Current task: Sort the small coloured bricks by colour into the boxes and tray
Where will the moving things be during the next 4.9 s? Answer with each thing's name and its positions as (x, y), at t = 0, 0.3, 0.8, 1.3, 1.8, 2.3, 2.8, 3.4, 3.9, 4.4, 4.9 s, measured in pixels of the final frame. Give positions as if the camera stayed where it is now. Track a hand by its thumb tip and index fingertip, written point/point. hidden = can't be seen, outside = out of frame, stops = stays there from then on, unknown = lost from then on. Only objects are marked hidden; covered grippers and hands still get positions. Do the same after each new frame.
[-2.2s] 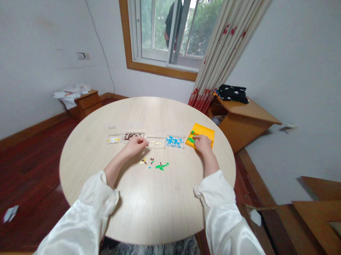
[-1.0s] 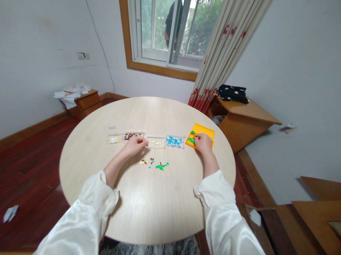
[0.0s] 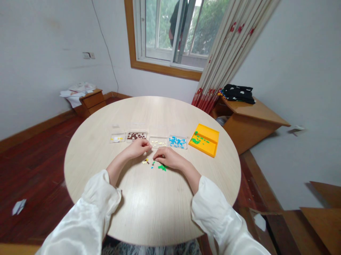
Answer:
small brown brick: (154, 159) (155, 158) (155, 151) (149, 141) (139, 135) (140, 136) hidden hidden hidden hidden hidden
small brown brick: (156, 160) (156, 159) (156, 152) (157, 150) (156, 150) (157, 150) (158, 144) (157, 144) (135, 133) hidden hidden
left hand: (152, 148)/(149, 152) (152, 149)/(150, 153) (156, 154)/(155, 152) (150, 143)/(150, 142) (139, 136)/(140, 137) (139, 136)/(141, 137) (155, 145)/(155, 144) (156, 144)/(155, 143) (133, 134)/(135, 134) (131, 136)/(133, 137) (131, 138)/(131, 140)
right hand: (156, 160)/(153, 162) (157, 159)/(154, 161) (157, 153)/(154, 154) (158, 149)/(155, 150) (157, 151)/(154, 152) (157, 151)/(154, 151) (159, 145)/(158, 145) (159, 146)/(158, 145) (158, 148)/(157, 146) stops

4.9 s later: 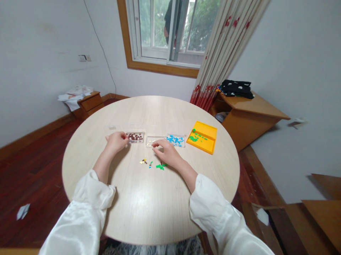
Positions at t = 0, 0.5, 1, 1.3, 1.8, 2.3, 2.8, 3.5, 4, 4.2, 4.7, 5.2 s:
small reddish-brown brick: (146, 163) (146, 163) (145, 163) (144, 162) (147, 154) (151, 145) (137, 133) (134, 135) hidden hidden hidden hidden
left hand: (127, 139)/(128, 141) (127, 138)/(127, 140) (131, 137)/(131, 139) (133, 138)/(135, 139) (141, 138)/(142, 139) (151, 146)/(151, 146) (139, 134)/(137, 134) (134, 133)/(136, 134) (133, 135)/(136, 137) stops
right hand: (154, 149)/(151, 148) (150, 155)/(145, 156) (144, 161)/(143, 162) (143, 162)/(142, 163) (147, 154)/(146, 157) (152, 145)/(150, 148) (152, 146)/(149, 147) (152, 149)/(147, 150) stops

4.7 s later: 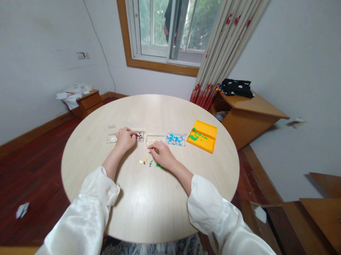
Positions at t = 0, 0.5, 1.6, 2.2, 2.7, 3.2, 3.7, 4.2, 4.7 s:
small cream brick: hidden hidden (148, 139) (152, 142) (153, 141) (153, 142) (159, 139) hidden hidden
left hand: (134, 135)/(138, 135) (133, 134)/(137, 135) (145, 140)/(148, 141) (154, 143)/(155, 146) (153, 142)/(153, 145) (152, 141)/(149, 146) (147, 143)/(141, 148) (140, 162)/(142, 160) (141, 160)/(140, 160)
right hand: (151, 150)/(147, 151) (153, 149)/(148, 150) (153, 147)/(151, 148) (155, 142)/(152, 144) (155, 142)/(150, 141) (154, 143)/(154, 146) (159, 139)/(158, 142) (162, 138)/(159, 135) (162, 138)/(158, 137)

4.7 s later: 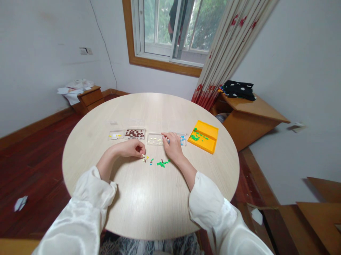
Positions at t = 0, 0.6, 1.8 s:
small cream bricks: (143, 156) (151, 143) (159, 138)
left hand: (143, 158)/(141, 158) (152, 145)/(150, 145) (151, 139)/(149, 141)
right hand: (163, 137)/(160, 135) (152, 144)/(152, 146) (160, 139)/(158, 139)

